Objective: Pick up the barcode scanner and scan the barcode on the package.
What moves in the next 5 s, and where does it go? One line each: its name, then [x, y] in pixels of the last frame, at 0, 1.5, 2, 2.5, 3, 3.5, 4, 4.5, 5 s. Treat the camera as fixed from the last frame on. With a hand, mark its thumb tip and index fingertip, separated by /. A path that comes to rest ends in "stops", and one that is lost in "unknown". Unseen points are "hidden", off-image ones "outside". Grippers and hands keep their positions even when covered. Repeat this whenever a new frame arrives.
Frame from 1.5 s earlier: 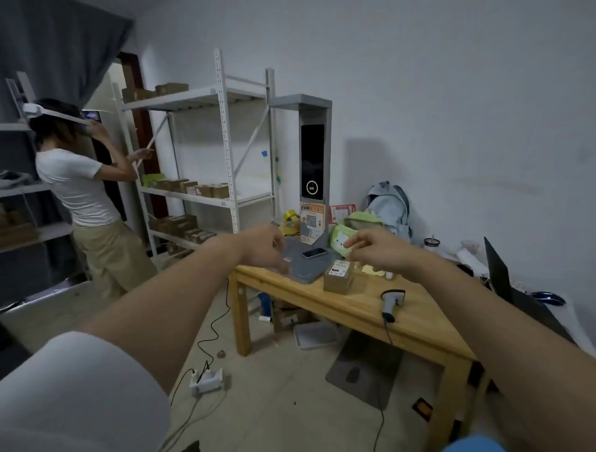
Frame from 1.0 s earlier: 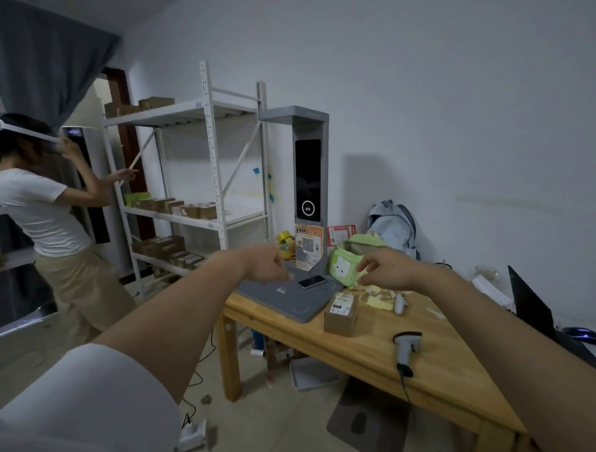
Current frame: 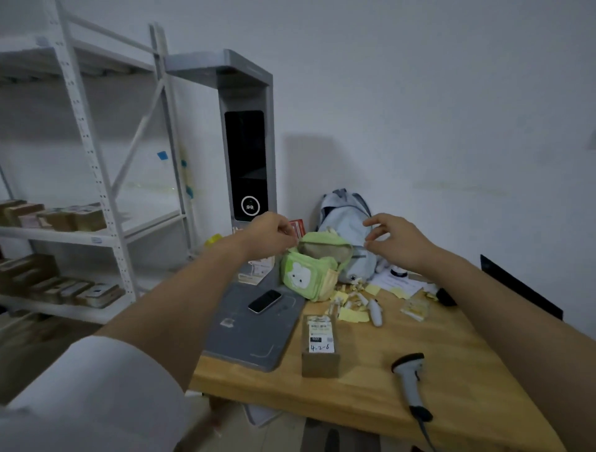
gray barcode scanner: [411, 382] [411, 382] [411, 382] [412, 378] [401, 333] [357, 300] [353, 301] [351, 300] [384, 329]
cardboard package marked 4-2-6: [320, 345] [320, 345] [320, 345] [325, 346] [345, 347] [346, 347] [345, 350] [344, 353] [347, 354]
left hand: [296, 241]/[293, 244] [365, 288]/[364, 288] [315, 321]/[313, 318] [320, 338]/[312, 327] [336, 340]/[335, 327] [336, 353]/[331, 329] [336, 358]/[330, 329] [335, 358]/[327, 330] [342, 343]/[332, 327]
right hand: [364, 242]/[361, 224] [417, 294]/[417, 292] [416, 362]/[420, 361] [405, 371]/[422, 378] [394, 331]/[394, 335] [348, 289]/[348, 309] [345, 291]/[347, 306] [345, 293]/[346, 307] [382, 341]/[385, 341]

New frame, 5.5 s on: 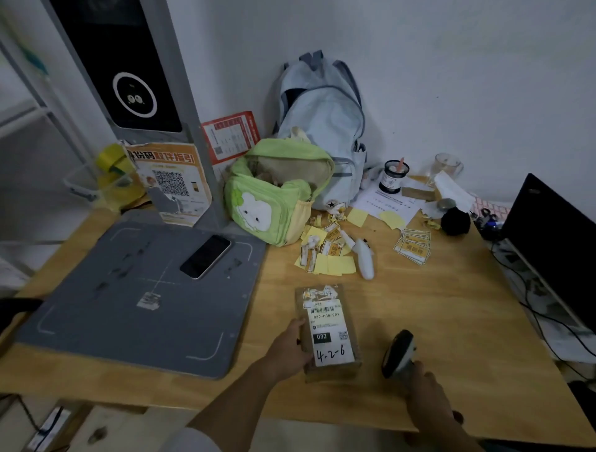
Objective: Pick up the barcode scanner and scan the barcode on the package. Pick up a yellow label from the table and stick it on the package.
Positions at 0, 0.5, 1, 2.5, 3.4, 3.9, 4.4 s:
gray barcode scanner: [404, 365] [402, 379] [405, 387] hidden hidden hidden hidden
cardboard package marked 4-2-6: [328, 333] [327, 331] [330, 252] stops
yellow printed label: hidden hidden [412, 251] [412, 251] [418, 246] [437, 230] [414, 173]
left hand: [317, 350]/[303, 316] [309, 335]/[306, 321] [326, 244]/[331, 242] [388, 222]/[389, 222] [412, 251]/[410, 246] [416, 240]/[413, 237] [397, 172]/[399, 171]
right hand: [409, 384]/[407, 373] [392, 375]/[410, 370] [424, 282]/[422, 277] [451, 236]/[446, 237] [428, 249]/[429, 248] [448, 237]/[449, 236] [425, 174]/[427, 174]

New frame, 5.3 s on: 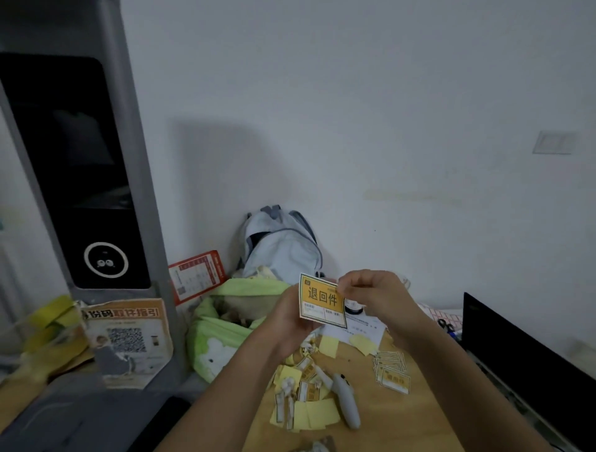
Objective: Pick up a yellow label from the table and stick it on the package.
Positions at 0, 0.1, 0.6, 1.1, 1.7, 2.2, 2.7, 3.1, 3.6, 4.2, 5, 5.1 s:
yellow printed label: [322, 300] [319, 294] [317, 278] [322, 270] [347, 290] [345, 272] [320, 277] [311, 312] [303, 376] [306, 444] outside outside
pale yellow backing paper: hidden hidden hidden [276, 327] [336, 435] stops
left hand: [325, 284]/[338, 288] [330, 293]/[340, 296] [319, 282]/[330, 284] [274, 343]/[274, 344] [313, 331]/[318, 336] [332, 271]/[329, 266] [305, 267]/[304, 267] [301, 317]/[297, 306] [290, 370]/[289, 371] [295, 449]/[294, 439] outside/[301, 443] outside/[296, 442]
right hand: [340, 288]/[337, 291] [335, 283]/[333, 286] [333, 267]/[334, 270] [342, 250]/[342, 252] [363, 285]/[364, 279] [354, 266]/[358, 253] [335, 272]/[357, 249] [323, 305]/[338, 283] [313, 371]/[323, 344] [321, 440]/[328, 409] outside/[311, 433] outside/[316, 430]

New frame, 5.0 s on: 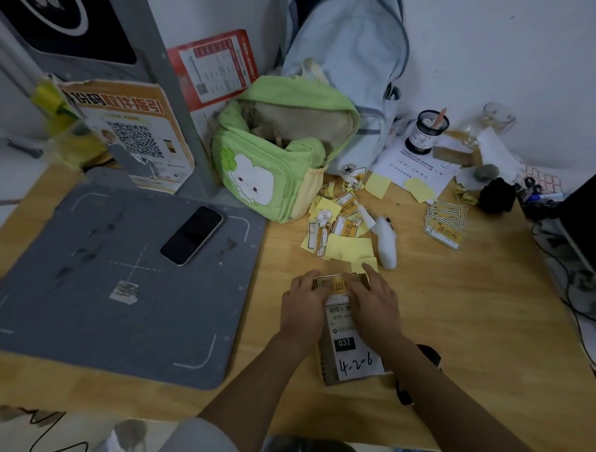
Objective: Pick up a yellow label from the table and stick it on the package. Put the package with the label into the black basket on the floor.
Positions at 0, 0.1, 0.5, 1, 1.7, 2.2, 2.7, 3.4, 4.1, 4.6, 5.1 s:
cardboard package marked 4-2-6: [351, 333] [351, 333] [351, 334] [357, 304] outside hidden hidden hidden hidden hidden hidden
yellow printed label: [335, 288] [337, 288] [339, 291] [346, 253] outside outside hidden hidden hidden hidden hidden
left hand: [327, 295]/[332, 276] [325, 294]/[327, 273] [328, 296]/[307, 272] [331, 254]/[325, 250] outside outside unknown
right hand: [350, 291]/[344, 269] [351, 290]/[350, 268] [355, 290]/[367, 271] [368, 253]/[360, 257] outside outside unknown

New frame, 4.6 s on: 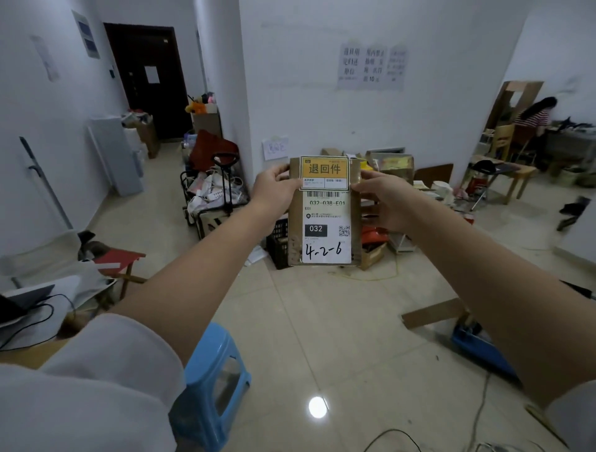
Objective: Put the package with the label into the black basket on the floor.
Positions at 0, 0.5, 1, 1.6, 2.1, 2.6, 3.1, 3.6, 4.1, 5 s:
cardboard package marked 4-2-6: [325, 212] [312, 164] [309, 148] [326, 128] [323, 133] [308, 129] [300, 132] [294, 141] [292, 166] [290, 203]
yellow printed label: [325, 173] [313, 136] [308, 126] [324, 111] [320, 119] [307, 117] [299, 122] [291, 134] [289, 161] [289, 199]
left hand: [299, 180]/[294, 165] [296, 140]/[295, 131] [295, 129]/[297, 120] [314, 113]/[312, 114] [311, 121]/[310, 121] [300, 118]/[299, 118] [293, 124]/[293, 124] [290, 138]/[285, 134] [291, 161]/[283, 163] [286, 201]/[286, 203]
right hand: [350, 189]/[345, 174] [330, 147]/[329, 138] [321, 133]/[321, 135] [336, 115]/[336, 117] [332, 123]/[331, 123] [316, 122]/[315, 122] [307, 126]/[305, 126] [299, 137]/[295, 136] [296, 164]/[298, 165] [295, 203]/[294, 205]

